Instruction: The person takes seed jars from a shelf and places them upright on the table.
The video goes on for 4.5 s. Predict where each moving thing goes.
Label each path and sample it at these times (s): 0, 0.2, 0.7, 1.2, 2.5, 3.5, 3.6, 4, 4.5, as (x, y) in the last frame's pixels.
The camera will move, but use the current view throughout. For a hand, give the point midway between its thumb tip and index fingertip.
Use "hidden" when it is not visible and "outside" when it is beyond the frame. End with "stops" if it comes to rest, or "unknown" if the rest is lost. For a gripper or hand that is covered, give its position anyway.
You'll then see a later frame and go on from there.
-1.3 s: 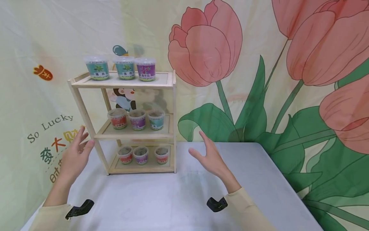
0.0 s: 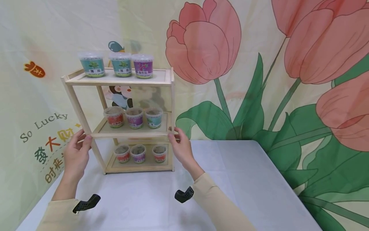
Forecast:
three-tier wooden shelf: (130, 125) (130, 125) (130, 125) (131, 125) (157, 126) (180, 126) (183, 126) (189, 125) (190, 126)
left hand: (86, 131) (85, 131) (87, 129) (87, 129) (116, 129) (141, 128) (143, 128) (149, 129) (151, 128)
right hand: (169, 131) (169, 131) (167, 132) (167, 132) (192, 132) (214, 132) (215, 132) (222, 132) (223, 133)

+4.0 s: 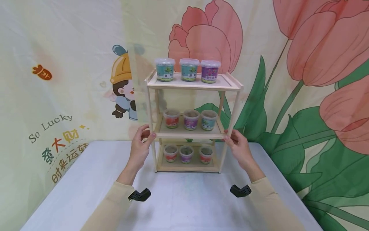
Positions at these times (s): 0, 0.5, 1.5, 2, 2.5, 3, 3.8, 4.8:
right hand: (224, 134) (225, 134) (229, 133) (219, 108) (181, 69) (167, 66) (164, 68) (165, 70)

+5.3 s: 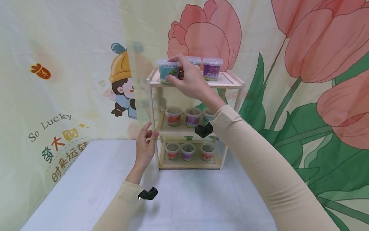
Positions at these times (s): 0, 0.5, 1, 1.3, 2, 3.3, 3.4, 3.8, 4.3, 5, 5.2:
teal seed jar: (168, 72) (174, 75) (177, 77) (181, 79) (183, 113) (176, 157) (176, 158) (175, 164) (174, 168) (171, 174) (170, 175)
right hand: (166, 69) (172, 74) (175, 78) (179, 81) (182, 115) (174, 161) (173, 163) (172, 168) (171, 171) (167, 177) (167, 177)

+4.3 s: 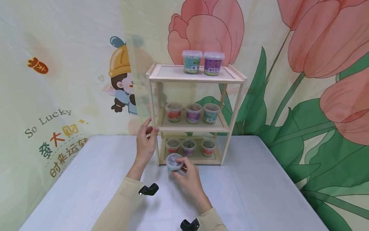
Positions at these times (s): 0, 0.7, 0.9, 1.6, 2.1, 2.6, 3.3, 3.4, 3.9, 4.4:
teal seed jar: (174, 164) (172, 171) stops
right hand: (172, 168) (168, 173) (167, 173) (168, 175) (174, 168) (188, 121) (195, 64) (195, 62) (191, 59) (187, 60)

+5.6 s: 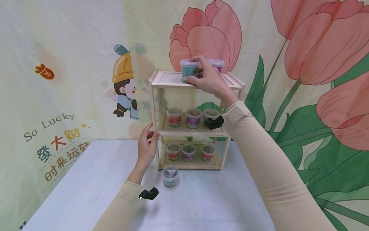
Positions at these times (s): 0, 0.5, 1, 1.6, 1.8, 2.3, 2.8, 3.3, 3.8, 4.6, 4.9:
teal seed jar: (190, 71) (188, 71) (188, 72) (191, 73) (193, 75) (203, 96) (203, 127) (198, 149) (194, 165) (189, 175) (189, 175)
right hand: (187, 69) (187, 70) (186, 72) (190, 74) (192, 76) (202, 98) (201, 130) (195, 153) (191, 169) (186, 178) (186, 178)

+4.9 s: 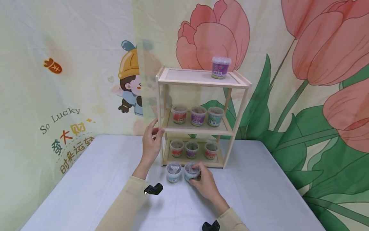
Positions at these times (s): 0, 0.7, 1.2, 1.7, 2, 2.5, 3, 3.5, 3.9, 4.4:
right hand: (189, 175) (200, 159) (218, 115) (228, 68) (224, 60) (217, 63) (216, 66) (218, 66) (217, 65) (217, 70)

